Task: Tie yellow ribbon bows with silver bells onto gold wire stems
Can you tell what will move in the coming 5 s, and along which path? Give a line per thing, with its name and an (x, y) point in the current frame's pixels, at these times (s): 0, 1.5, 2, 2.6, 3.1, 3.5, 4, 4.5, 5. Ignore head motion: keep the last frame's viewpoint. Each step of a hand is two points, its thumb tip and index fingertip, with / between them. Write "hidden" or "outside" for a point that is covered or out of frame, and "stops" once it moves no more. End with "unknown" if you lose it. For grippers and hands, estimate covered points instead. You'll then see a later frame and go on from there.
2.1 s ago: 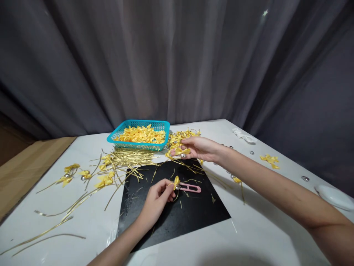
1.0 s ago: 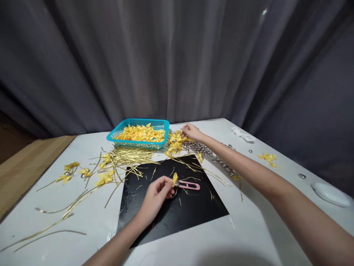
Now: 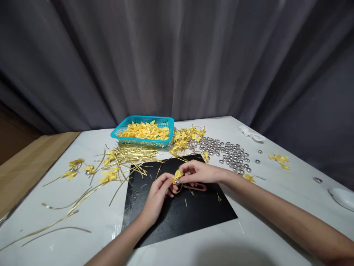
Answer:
yellow ribbon bow with silver bell: (178, 177) (177, 178) (177, 178) (179, 173) (185, 132) (185, 130) hidden hidden hidden
left hand: (175, 176)/(177, 183) (174, 173)/(173, 178) (174, 173)/(174, 180) (168, 172)/(167, 170) (170, 174)/(169, 174) (171, 174)/(170, 174) stops
right hand: (179, 182)/(182, 181) (176, 184)/(178, 178) (173, 185)/(178, 177) (181, 172)/(182, 169) (184, 131)/(186, 133) (182, 129)/(184, 130) (183, 129)/(185, 127) (183, 127)/(187, 130) (184, 130)/(184, 130)

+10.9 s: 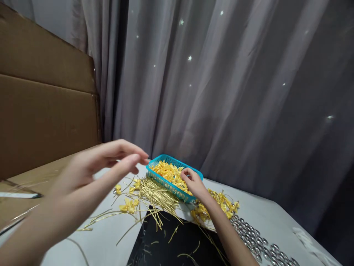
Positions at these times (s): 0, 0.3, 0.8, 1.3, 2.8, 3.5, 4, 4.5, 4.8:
yellow ribbon bow: (181, 176) (185, 184) (191, 192) (186, 209) (178, 211) (174, 192) (179, 188) (176, 194) (176, 190)
left hand: (148, 160)/(151, 158) (185, 186)/(181, 186) (188, 190)/(187, 187) (184, 207)/(181, 208) (177, 206)/(170, 214) (176, 190)/(172, 198) (175, 189)/(171, 196) (173, 190)/(166, 199) (179, 194)/(176, 196)
right hand: (180, 173)/(180, 178) (189, 181)/(189, 184) (191, 184)/(188, 177) (188, 202)/(186, 206) (184, 211)/(185, 213) (175, 185)/(181, 202) (168, 197)/(168, 189) (170, 200)/(175, 205) (169, 205)/(176, 209)

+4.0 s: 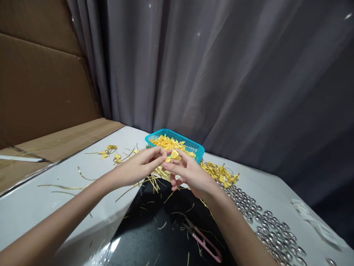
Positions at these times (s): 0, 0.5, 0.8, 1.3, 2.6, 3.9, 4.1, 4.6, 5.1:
yellow ribbon bow: (174, 156) (171, 162) (170, 159) (171, 169) (152, 170) hidden hidden hidden (159, 203)
left hand: (168, 156)/(165, 164) (166, 158)/(160, 167) (173, 162)/(170, 165) (176, 167)/(174, 168) (158, 172)/(156, 169) (173, 209)/(177, 205) (181, 213)/(178, 213) (190, 200)/(185, 196) (180, 180)/(175, 178)
right hand: (160, 164)/(162, 158) (164, 168)/(169, 173) (162, 172)/(170, 176) (171, 162)/(173, 163) (237, 221)/(240, 226) (209, 224)/(208, 224) (208, 235)/(209, 232) (213, 228)/(210, 225) (191, 213)/(189, 214)

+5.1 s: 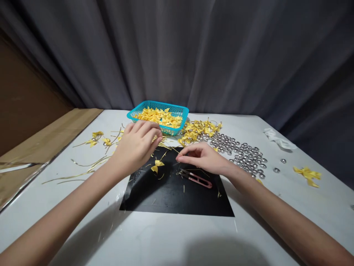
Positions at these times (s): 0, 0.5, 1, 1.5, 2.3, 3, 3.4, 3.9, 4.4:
thin gold thread: hidden hidden hidden (8, 149) (25, 150) (22, 147) (20, 147) (5, 109) (11, 91)
left hand: (162, 137)/(159, 138) (121, 173)/(124, 178) outside/(11, 196) (15, 155)/(35, 150) (29, 159)/(44, 152) (30, 159)/(43, 153) (30, 160)/(44, 154) (35, 160)/(43, 156) (25, 161)/(13, 150)
right hand: (178, 159)/(177, 161) (161, 162)/(162, 166) (63, 159)/(59, 165) (35, 144)/(38, 145) (39, 143)/(46, 143) (38, 140)/(45, 139) (32, 138)/(40, 136) (48, 93)/(50, 95) (75, 64)/(79, 64)

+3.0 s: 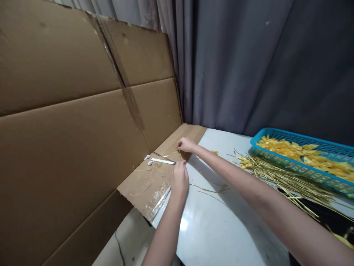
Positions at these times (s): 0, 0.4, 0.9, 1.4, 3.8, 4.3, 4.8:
thin gold thread: (180, 154) (181, 154) (198, 131) (229, 125) hidden hidden outside
left hand: (184, 165)/(188, 161) (183, 165)/(187, 162) (187, 166)/(188, 164) (184, 166)/(177, 154) (214, 209)/(212, 220) (343, 242)/(331, 247) outside
right hand: (176, 147)/(177, 146) (176, 145)/(177, 144) (212, 120)/(210, 121) (275, 102)/(270, 101) unknown

